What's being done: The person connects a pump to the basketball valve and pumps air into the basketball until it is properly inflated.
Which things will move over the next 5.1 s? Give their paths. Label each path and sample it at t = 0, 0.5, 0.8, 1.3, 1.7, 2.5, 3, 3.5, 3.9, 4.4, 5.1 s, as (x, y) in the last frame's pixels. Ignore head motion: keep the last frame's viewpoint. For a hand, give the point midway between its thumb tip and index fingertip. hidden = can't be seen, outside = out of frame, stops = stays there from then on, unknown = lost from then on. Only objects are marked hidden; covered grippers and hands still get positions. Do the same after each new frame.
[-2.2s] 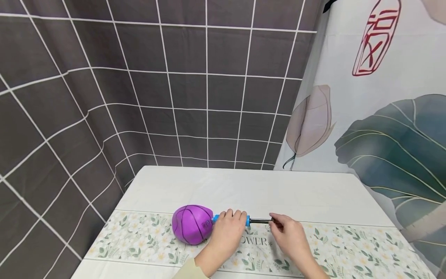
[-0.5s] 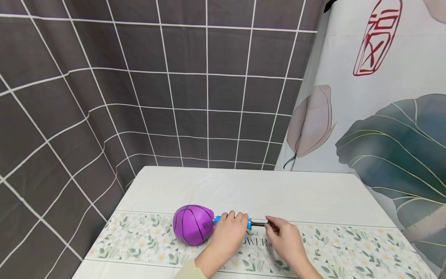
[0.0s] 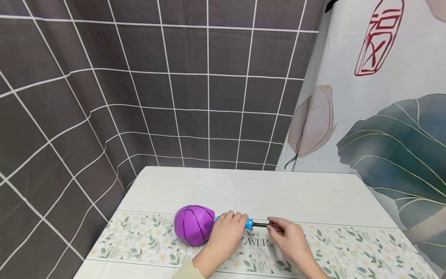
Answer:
right hand: (271, 225) (291, 223) (283, 221) (262, 223) (280, 225) (278, 226) (263, 227) (290, 227) (286, 226) (262, 225) (287, 226)

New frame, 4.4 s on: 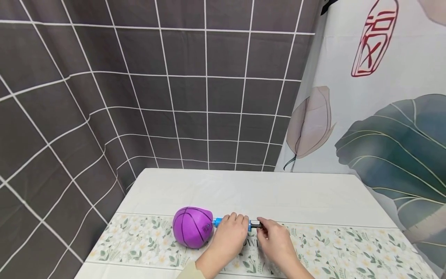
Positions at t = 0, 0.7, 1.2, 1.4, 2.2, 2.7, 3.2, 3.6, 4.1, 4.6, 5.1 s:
right hand: (261, 226) (286, 227) (284, 226) (275, 224) (278, 226) (285, 227) (258, 227) (269, 229) (287, 228) (265, 226) (266, 227)

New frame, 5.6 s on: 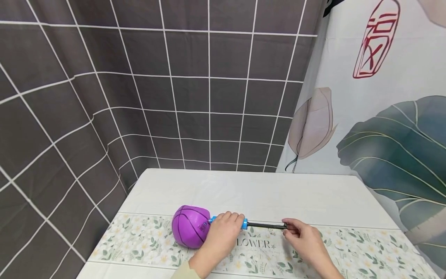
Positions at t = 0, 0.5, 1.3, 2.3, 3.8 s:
right hand: (287, 227) (270, 226) (284, 230) (259, 228) (261, 228)

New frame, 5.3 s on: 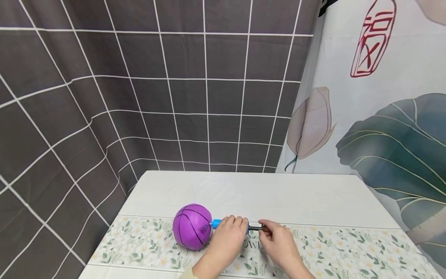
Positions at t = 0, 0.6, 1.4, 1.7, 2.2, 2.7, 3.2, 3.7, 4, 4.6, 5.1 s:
right hand: (263, 229) (278, 229) (270, 227) (259, 228) (283, 228) (280, 226) (259, 227) (283, 228) (285, 227) (259, 227) (274, 227)

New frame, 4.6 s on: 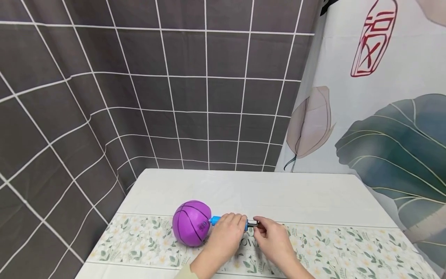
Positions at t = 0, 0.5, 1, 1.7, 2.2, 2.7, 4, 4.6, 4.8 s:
right hand: (258, 226) (273, 226) (283, 225) (259, 226) (276, 226) (283, 226) (286, 226) (265, 227) (260, 227)

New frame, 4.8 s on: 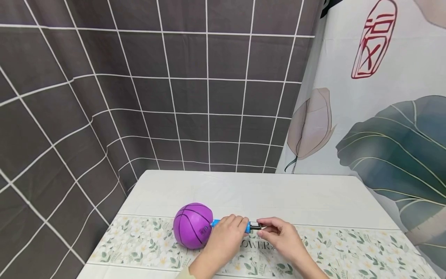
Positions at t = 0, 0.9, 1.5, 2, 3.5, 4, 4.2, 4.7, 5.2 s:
right hand: (261, 228) (282, 229) (260, 229) (284, 228) (285, 227) (273, 227) (264, 229) (274, 227) (284, 228)

